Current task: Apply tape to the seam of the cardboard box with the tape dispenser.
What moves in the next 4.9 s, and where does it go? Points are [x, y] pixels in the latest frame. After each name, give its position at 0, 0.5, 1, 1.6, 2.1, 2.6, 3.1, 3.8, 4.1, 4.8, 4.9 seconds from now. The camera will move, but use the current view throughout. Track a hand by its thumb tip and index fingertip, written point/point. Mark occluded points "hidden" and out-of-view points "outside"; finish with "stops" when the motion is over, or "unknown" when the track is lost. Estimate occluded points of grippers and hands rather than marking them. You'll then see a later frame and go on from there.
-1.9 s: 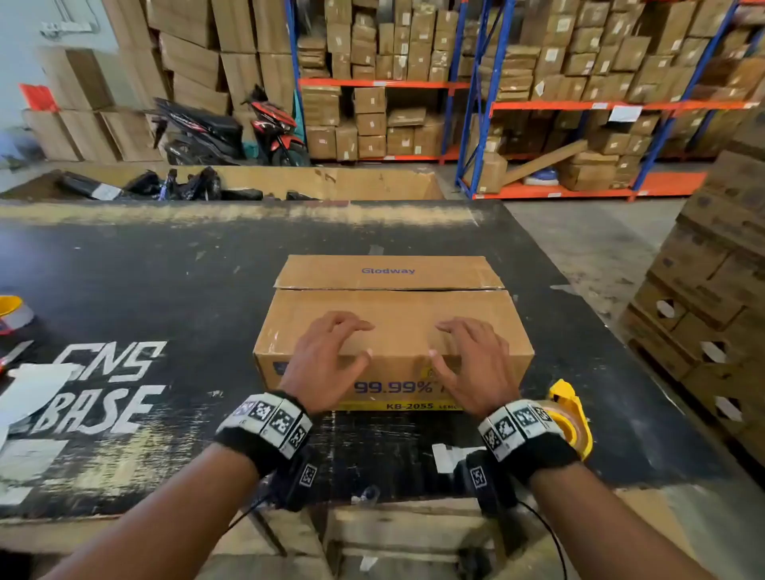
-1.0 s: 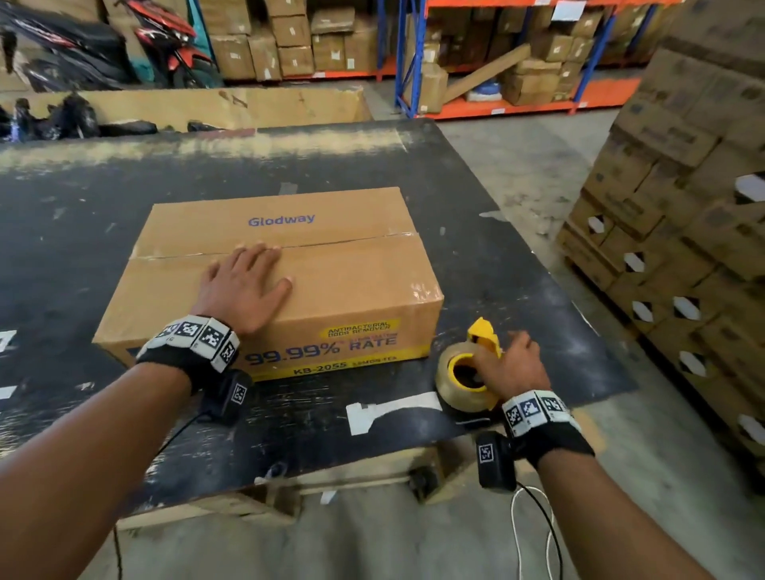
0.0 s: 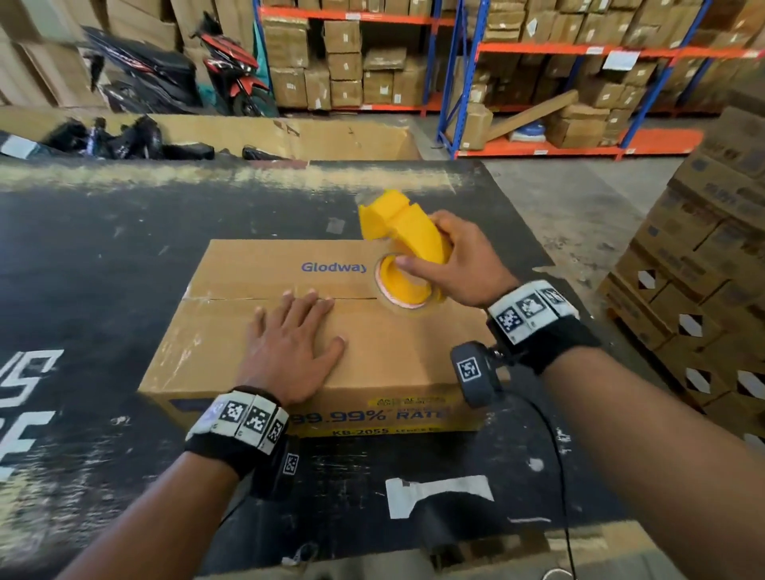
brown Glodway cardboard box: [335, 332] [328, 328] [323, 321] [323, 321] [323, 321] [316, 316] [337, 319] [372, 322] [364, 318] stops
yellow tape dispenser with tape roll: [406, 249] [317, 258] [262, 255] [246, 257] [242, 262] [246, 260] [398, 253] [528, 275] [536, 277] [570, 297] [561, 303]
left hand: [343, 335]/[330, 297] [262, 320]/[255, 288] [204, 251]/[202, 237] [155, 285]/[150, 272] [191, 326]/[191, 313] [198, 321]/[197, 275] [197, 319]/[196, 275] [322, 305]/[310, 255] [442, 329]/[412, 268] [451, 324]/[412, 279] [453, 322]/[412, 278]
right hand: [397, 258]/[415, 241] [321, 273]/[324, 246] [275, 276]/[273, 246] [255, 277]/[244, 236] [244, 277]/[244, 244] [247, 278]/[231, 239] [420, 280]/[387, 234] [526, 300]/[488, 255] [531, 299]/[493, 253] [550, 305]/[516, 280] [540, 318]/[511, 300]

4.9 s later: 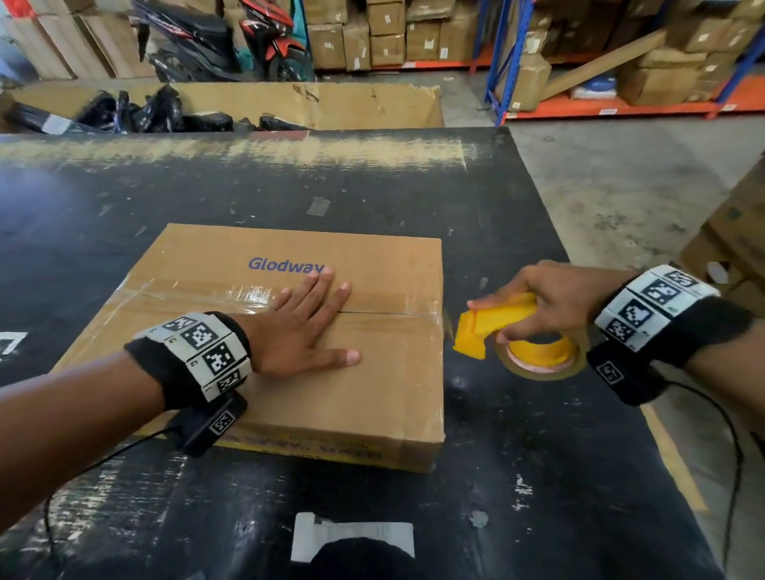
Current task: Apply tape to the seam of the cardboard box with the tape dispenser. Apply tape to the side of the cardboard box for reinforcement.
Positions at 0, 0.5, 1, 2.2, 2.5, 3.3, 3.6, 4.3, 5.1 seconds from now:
brown Glodway cardboard box: [270, 335] [276, 337] [267, 337] [267, 337] [264, 315] [258, 339] [266, 338] [265, 344] [285, 350]
yellow tape dispenser with tape roll: [524, 332] [547, 344] [530, 336] [400, 287] [401, 292] outside outside outside outside
left hand: [360, 354]/[348, 285] [447, 367]/[449, 356] [494, 252]/[513, 246] [420, 236]/[440, 231] [417, 252]/[443, 236] [422, 274]/[444, 242] [424, 278]/[443, 242] [407, 454]/[467, 435] [197, 475]/[258, 441]
right hand: [499, 347]/[473, 316] [534, 345]/[533, 289] [502, 354]/[575, 273] [376, 290]/[428, 244] [377, 292]/[427, 249] outside/[431, 552] outside/[415, 516] outside outside

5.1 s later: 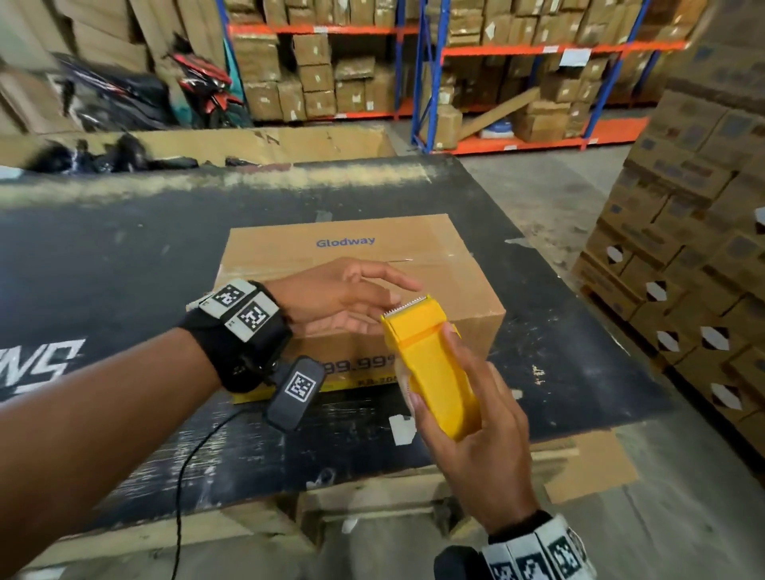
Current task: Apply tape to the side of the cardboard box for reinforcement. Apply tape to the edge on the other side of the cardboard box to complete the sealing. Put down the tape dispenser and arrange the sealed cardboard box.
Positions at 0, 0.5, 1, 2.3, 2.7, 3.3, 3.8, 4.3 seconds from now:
brown Glodway cardboard box: [356, 301] [356, 301] [356, 301] [356, 301] [356, 292] [359, 292] [302, 287] [321, 287]
yellow tape dispenser with tape roll: [430, 368] [266, 293] [201, 251] [194, 252] [179, 268] [178, 401] [238, 425] [363, 396]
left hand: [398, 303]/[416, 293] [250, 246]/[278, 231] [216, 215]/[244, 201] [233, 235]/[249, 228] [234, 236]/[254, 225] [234, 236]/[251, 223] [219, 348]/[244, 301] [259, 339]/[271, 299]
right hand: [414, 403]/[453, 330] [250, 328]/[284, 256] [184, 276]/[218, 211] [170, 254]/[214, 220] [149, 266]/[202, 229] [148, 402]/[204, 353] [224, 426]/[255, 380] [366, 396]/[388, 358]

